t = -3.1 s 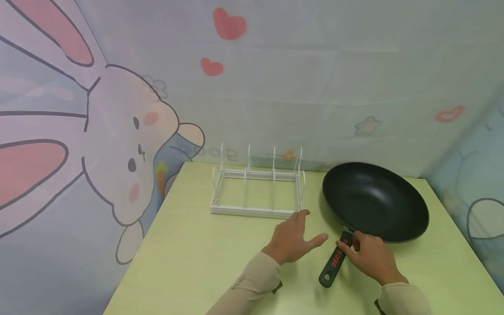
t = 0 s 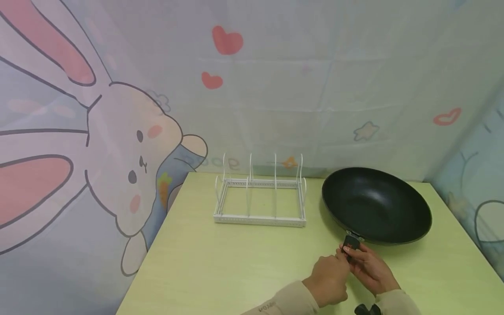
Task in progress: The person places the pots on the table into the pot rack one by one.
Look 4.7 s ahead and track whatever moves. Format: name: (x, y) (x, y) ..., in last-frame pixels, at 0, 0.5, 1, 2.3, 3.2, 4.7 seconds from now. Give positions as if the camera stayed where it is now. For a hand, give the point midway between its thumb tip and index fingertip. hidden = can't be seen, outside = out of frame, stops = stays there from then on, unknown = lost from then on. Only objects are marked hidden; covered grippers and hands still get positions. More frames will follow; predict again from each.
black wok with long handle: (376, 207) (378, 202) (386, 193) (394, 144) (383, 126) (299, 148)
left hand: (335, 264) (332, 269) (332, 267) (331, 251) (312, 246) (281, 252)
right hand: (338, 236) (338, 235) (340, 233) (333, 215) (315, 217) (276, 221)

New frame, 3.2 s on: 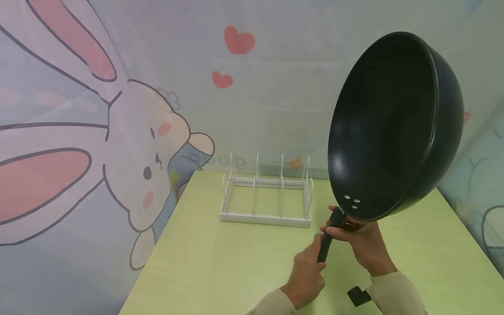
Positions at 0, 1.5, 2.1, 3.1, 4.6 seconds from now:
black wok with long handle: (393, 129) (307, 149) (304, 151) (293, 171) (294, 172)
left hand: (319, 247) (287, 252) (284, 252) (274, 265) (278, 265)
right hand: (322, 218) (282, 221) (279, 223) (272, 234) (274, 232)

